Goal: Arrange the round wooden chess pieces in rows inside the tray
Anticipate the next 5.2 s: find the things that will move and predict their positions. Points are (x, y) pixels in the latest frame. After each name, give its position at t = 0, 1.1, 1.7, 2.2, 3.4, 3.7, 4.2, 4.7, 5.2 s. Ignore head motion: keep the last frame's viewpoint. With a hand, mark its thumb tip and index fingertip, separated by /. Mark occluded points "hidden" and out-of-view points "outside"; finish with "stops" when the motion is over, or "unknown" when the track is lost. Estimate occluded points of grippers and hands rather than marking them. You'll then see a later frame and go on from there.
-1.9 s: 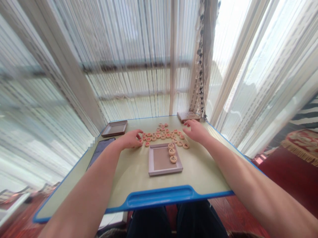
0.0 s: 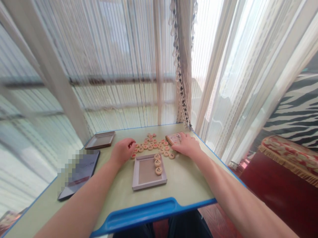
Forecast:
printed chess box lid: (177, 139) (187, 124) (176, 137) (176, 139) (177, 125) stops
box base filled with chess pieces: (177, 142) (180, 142) (176, 140) (176, 142) (177, 128) stops
left hand: (134, 144)/(136, 145) (135, 145)/(137, 146) (135, 144)/(137, 145) (125, 140)/(128, 141) (130, 142)/(132, 145) (133, 142)/(135, 145) (136, 143)/(138, 145) (139, 146)/(141, 146) (144, 148)/(145, 148)
right hand: (173, 146)/(180, 135) (185, 129)/(192, 124) (172, 145)/(179, 135) (172, 147)/(179, 138) (171, 130)/(179, 124) (171, 128)/(179, 124) (169, 141)/(168, 138) (167, 150)/(168, 149) (173, 159)/(170, 157)

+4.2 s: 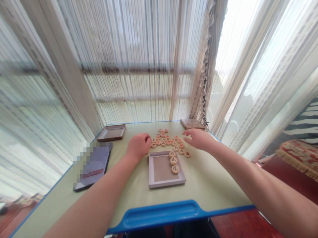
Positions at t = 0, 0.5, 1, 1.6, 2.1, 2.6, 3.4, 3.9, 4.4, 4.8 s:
round wooden chess piece: (188, 154) (188, 154) (187, 156) (186, 152) (176, 169) stops
left hand: (149, 139)/(150, 141) (152, 142)/(153, 142) (158, 144)/(158, 145) (151, 142)/(152, 145) (154, 146)/(152, 151) (151, 144)/(152, 147) (149, 141)/(150, 143) (147, 139)/(148, 136) (150, 142)/(153, 139) (150, 140)/(150, 136)
right hand: (184, 138)/(182, 135) (182, 148)/(182, 147) (189, 158)/(185, 156) (186, 156)/(184, 152) (180, 172)/(177, 166) (178, 173)/(176, 167) (178, 170)/(176, 164) (188, 142)/(182, 138) (183, 144)/(179, 143) (181, 145)/(178, 141)

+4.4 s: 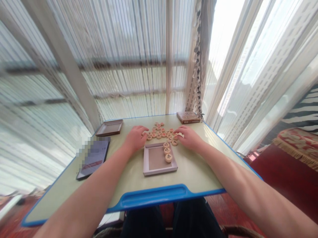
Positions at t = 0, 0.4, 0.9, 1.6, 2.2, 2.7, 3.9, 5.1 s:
printed chess box lid: (188, 116) (188, 116) (188, 116) (188, 116) (188, 116) (188, 116) (185, 120) (187, 131)
box base filled with chess pieces: (189, 120) (189, 120) (189, 120) (189, 120) (189, 120) (189, 120) (185, 124) (187, 136)
left hand: (146, 134)/(149, 131) (146, 133)/(147, 129) (137, 144)/(143, 127) (141, 142)/(140, 130) (136, 140)/(139, 133) (141, 137)/(140, 135) (133, 135)/(140, 130) (134, 133)/(140, 131)
right hand: (178, 135)/(174, 134) (176, 136)/(173, 132) (177, 142)/(175, 136) (179, 138)/(176, 137) (179, 137)/(176, 135) (178, 136)/(175, 137) (182, 126)/(183, 126) (180, 140)/(186, 129)

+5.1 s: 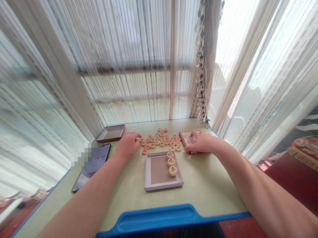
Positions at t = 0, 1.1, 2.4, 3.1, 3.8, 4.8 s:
printed chess box lid: (192, 139) (197, 117) (195, 125) stops
left hand: (136, 140)/(141, 138) (138, 139)/(143, 137) (187, 134)/(188, 135) (187, 139)/(189, 138) (185, 138)/(187, 137) (185, 136)/(186, 136)
right hand: (185, 149)/(191, 136) (193, 124)/(200, 113) (205, 140)/(208, 141) (204, 146)/(206, 144) (204, 145)/(205, 142) (204, 143)/(204, 142)

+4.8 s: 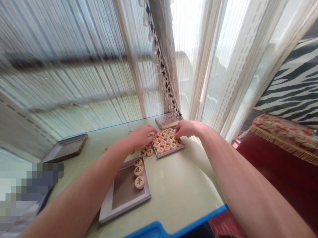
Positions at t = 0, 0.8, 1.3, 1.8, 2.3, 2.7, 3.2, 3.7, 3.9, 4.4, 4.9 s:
right hand: (175, 139)/(177, 138) (179, 147)/(181, 142) (179, 146)/(180, 141) (180, 142)/(184, 140) (176, 138)/(178, 136) (170, 136)/(173, 133) (172, 135)/(174, 134) (170, 133)/(177, 132) (171, 134)/(177, 134) (164, 137)/(171, 137) (165, 133)/(170, 134)

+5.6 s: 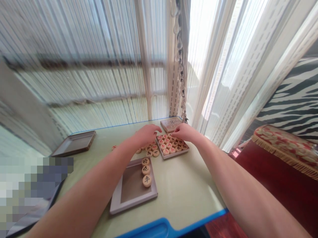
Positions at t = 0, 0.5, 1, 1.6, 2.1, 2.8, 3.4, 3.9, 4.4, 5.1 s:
printed chess box lid: (172, 124) (173, 124) (175, 124) (173, 122) (171, 117) (174, 140) (173, 142) (172, 143) (169, 131) (172, 121)
box base filled with chess pieces: (172, 145) (172, 145) (172, 145) (172, 145) (172, 145) (172, 145) (172, 145) (173, 149) (167, 136) (170, 125)
left hand: (156, 133)/(162, 133) (149, 121)/(152, 115) (133, 113)/(132, 107) (132, 112)/(131, 107) (154, 117)/(146, 111) (164, 131)/(166, 131) (165, 136)/(163, 140) (159, 140)/(162, 135) (145, 125)/(149, 124) (139, 127)/(144, 125)
right hand: (172, 135)/(176, 137) (178, 125)/(178, 126) (183, 124)/(185, 130) (177, 124)/(183, 128) (181, 115)/(180, 115) (181, 142)/(185, 143) (181, 148)/(185, 145) (177, 158)/(169, 139) (170, 141)/(169, 130) (171, 128)/(170, 125)

